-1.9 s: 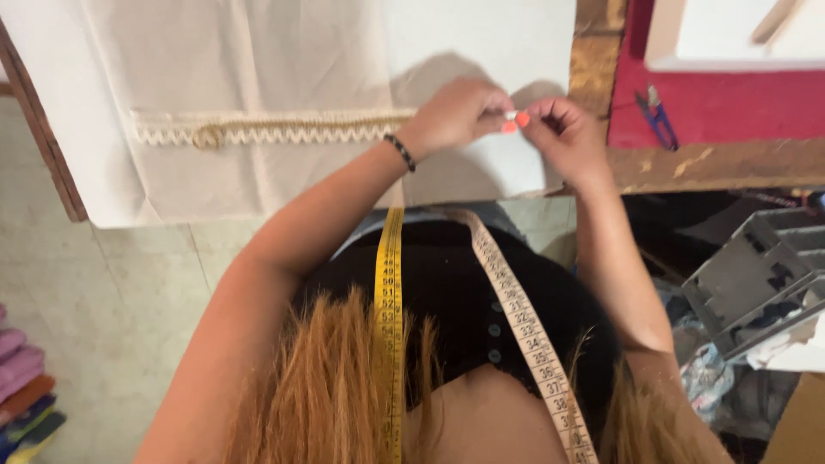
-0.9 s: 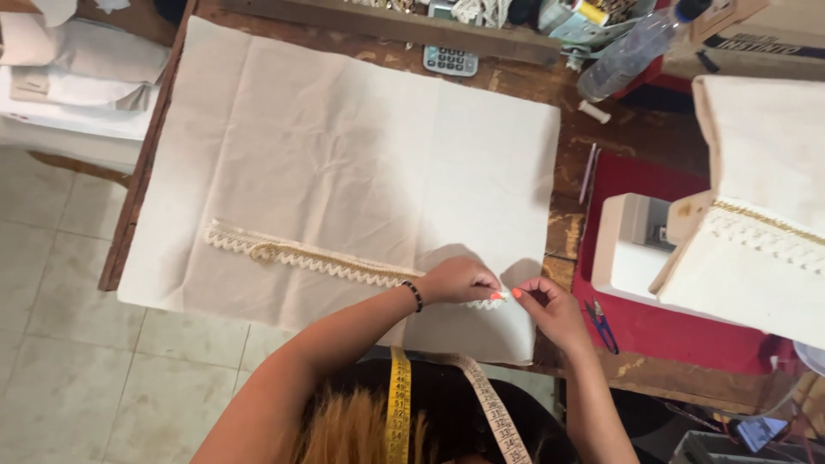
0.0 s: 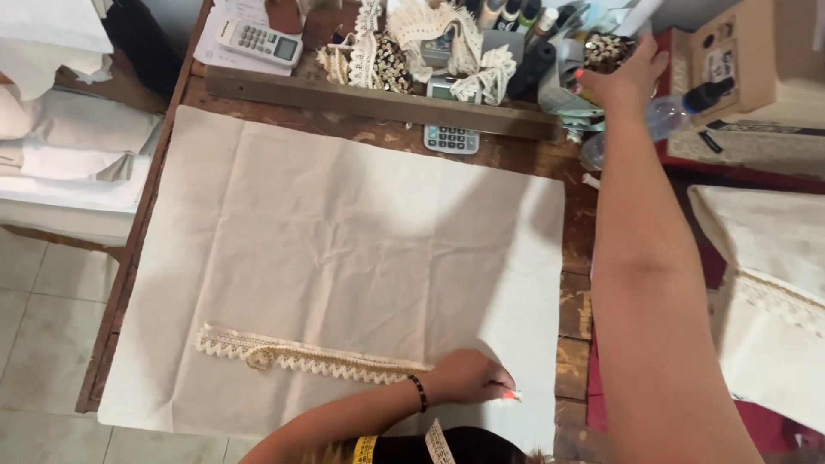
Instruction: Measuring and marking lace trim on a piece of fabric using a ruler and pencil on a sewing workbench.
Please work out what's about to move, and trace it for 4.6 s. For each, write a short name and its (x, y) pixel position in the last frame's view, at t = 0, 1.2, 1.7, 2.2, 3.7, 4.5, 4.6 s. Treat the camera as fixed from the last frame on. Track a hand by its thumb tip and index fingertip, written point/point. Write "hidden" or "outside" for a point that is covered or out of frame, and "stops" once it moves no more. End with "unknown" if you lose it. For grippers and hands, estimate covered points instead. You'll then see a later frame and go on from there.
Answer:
black and gold sequined pincushion: (606, 53) (594, 54) (531, 233) (537, 326) (541, 342) stops
right hand: (583, 70)/(644, 37) (625, 66)/(644, 66) (564, 260)/(577, 244) (571, 372)/(584, 362) (536, 405)/(534, 403) (532, 405)/(535, 403) (529, 406)/(533, 404)

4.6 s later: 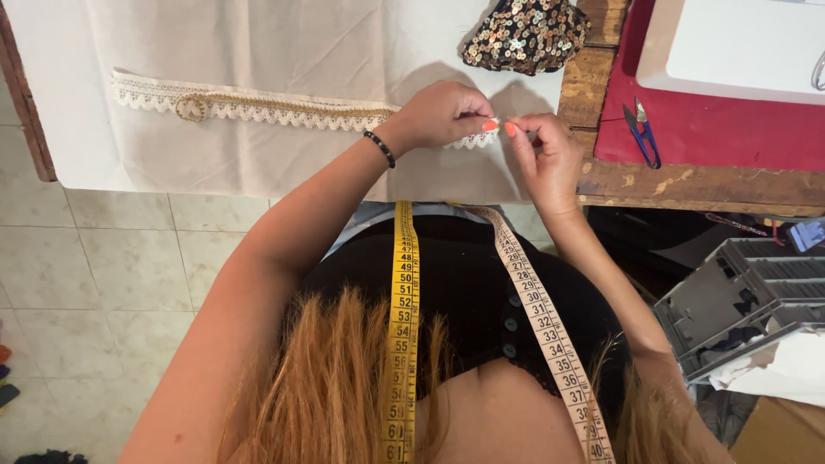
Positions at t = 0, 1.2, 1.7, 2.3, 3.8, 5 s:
white lace trim with gold braid: (309, 113) (308, 111) (307, 112) (308, 112) (342, 114) (352, 117)
left hand: (493, 125)/(482, 133) (494, 123)/(495, 126) (494, 128)/(502, 125) (492, 127)/(491, 127) (453, 122)/(452, 120) (449, 116)/(437, 130)
right hand: (511, 127)/(516, 126) (508, 133)/(512, 134) (498, 133)/(499, 130) (510, 121)/(510, 117) (535, 123)/(540, 125) (544, 125)/(551, 130)

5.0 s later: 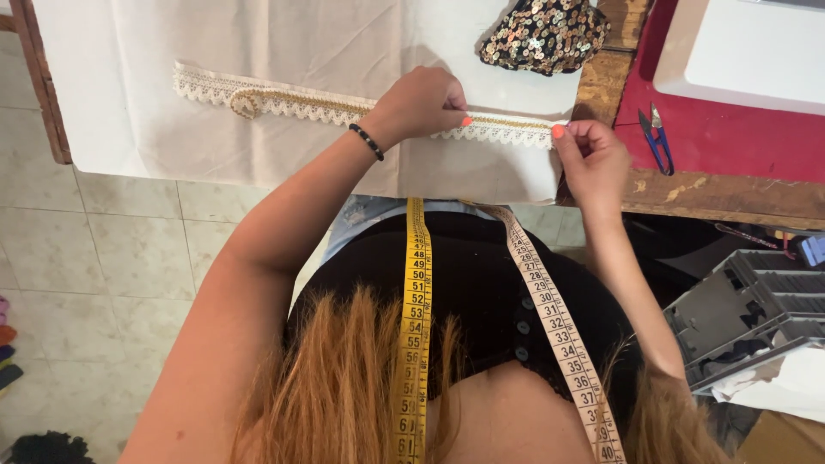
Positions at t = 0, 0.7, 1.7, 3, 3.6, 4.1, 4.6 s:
white lace trim with gold braid: (365, 113) (360, 113) (356, 112) (359, 111) (359, 110) (356, 109) (349, 107)
left hand: (461, 117)/(449, 130) (453, 115)/(436, 126) (455, 113)/(435, 124) (455, 113)/(438, 124) (466, 117)/(444, 127) (466, 117)/(462, 115) (461, 122)/(463, 129)
right hand: (556, 129)/(563, 134) (552, 32)/(550, 15) (560, 21)/(562, 24) (489, 109)/(486, 115) (475, 118)/(478, 122) (486, 119)/(485, 123) (480, 124)/(477, 123)

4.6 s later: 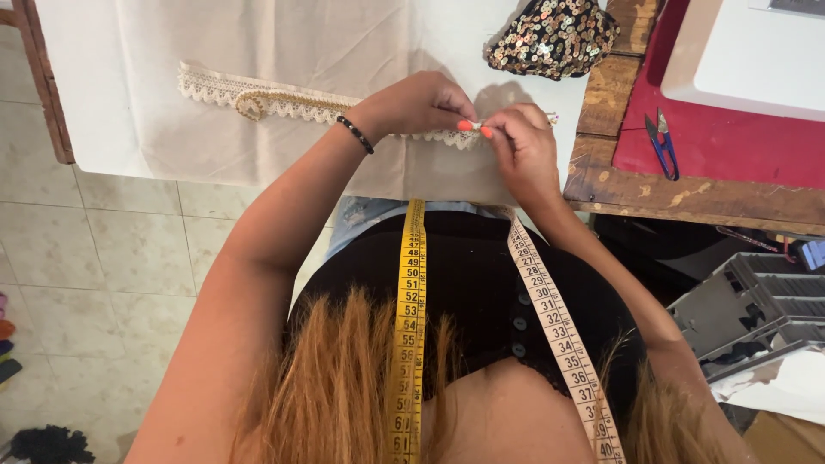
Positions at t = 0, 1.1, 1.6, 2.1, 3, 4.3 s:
white lace trim with gold braid: (356, 110) (364, 113) (431, 136) (442, 132) stops
left hand: (468, 125)/(470, 132) (465, 122)/(466, 125) (467, 127)/(461, 134) (458, 118)/(457, 128) (474, 128)/(446, 128) (466, 123)/(456, 128)
right hand: (488, 128)/(485, 127) (552, 150)/(551, 136) (606, 151)/(604, 135) (618, 151)/(622, 135) (529, 129)/(522, 113) (506, 135)/(506, 124)

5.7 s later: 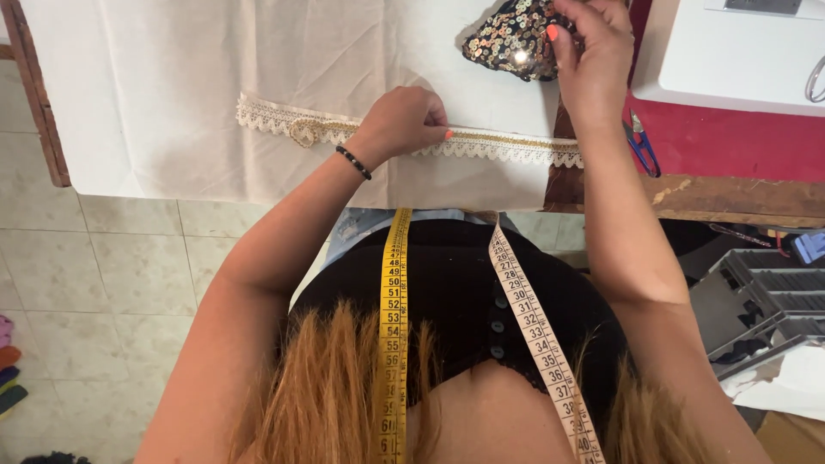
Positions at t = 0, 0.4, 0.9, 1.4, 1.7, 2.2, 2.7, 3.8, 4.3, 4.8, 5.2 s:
white lace trim with gold braid: (433, 143) (430, 144) (431, 144) (430, 146) (425, 146) (424, 147) (426, 148) (430, 148) (428, 146) (444, 147) (455, 149)
left hand: (448, 132)/(439, 136) (446, 131)/(439, 139) (448, 133)/(438, 139) (449, 133)/(436, 141) (447, 132)/(442, 138) (445, 133)/(440, 139) (452, 137)/(444, 141) (451, 139)/(453, 145) (434, 132)/(433, 136) (440, 135)/(432, 136) (389, 131)/(389, 126)
right hand: (563, 34)/(554, 2) (514, 48)/(521, 24) (496, 55)/(499, 39) (500, 73)/(505, 66) (470, 132)/(472, 133) (467, 138)/(476, 144) (463, 143)/(465, 139) (467, 151)/(470, 133) (545, 155)/(555, 146) (588, 164)/(587, 163) (592, 150)/(598, 132)

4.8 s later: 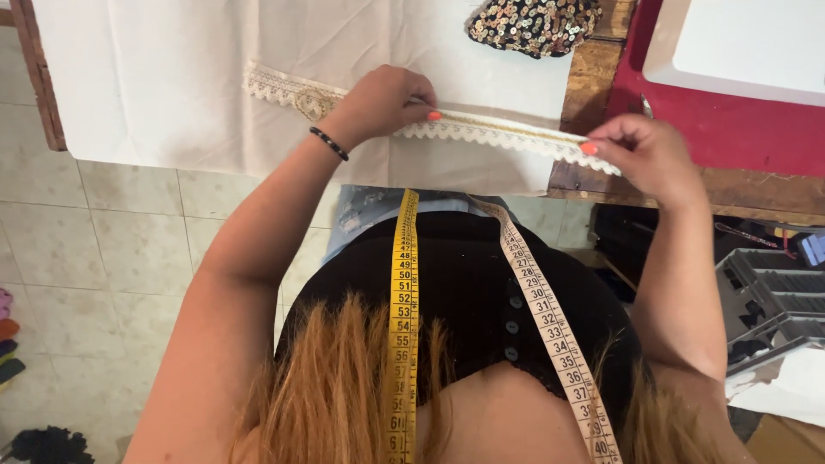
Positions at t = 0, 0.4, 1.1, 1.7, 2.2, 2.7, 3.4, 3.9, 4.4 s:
white lace trim with gold braid: (442, 126) (457, 130) (449, 131) (456, 130) (463, 136) (455, 135) (446, 132) (437, 131) (436, 154)
left hand: (438, 113)/(430, 115) (386, 108)/(386, 102) (348, 106)/(335, 114) (299, 89)/(280, 90) (293, 81)/(276, 78) (278, 79)/(261, 74) (239, 75)/(231, 76) (260, 94)/(259, 79) outside
right hand: (589, 147)/(588, 146) (594, 132)/(600, 113) (443, 114)/(442, 107) (447, 115)/(430, 113) (383, 128)/(379, 86) (357, 165)/(354, 98) (355, 162)/(337, 99) (335, 138)/(329, 127) outside

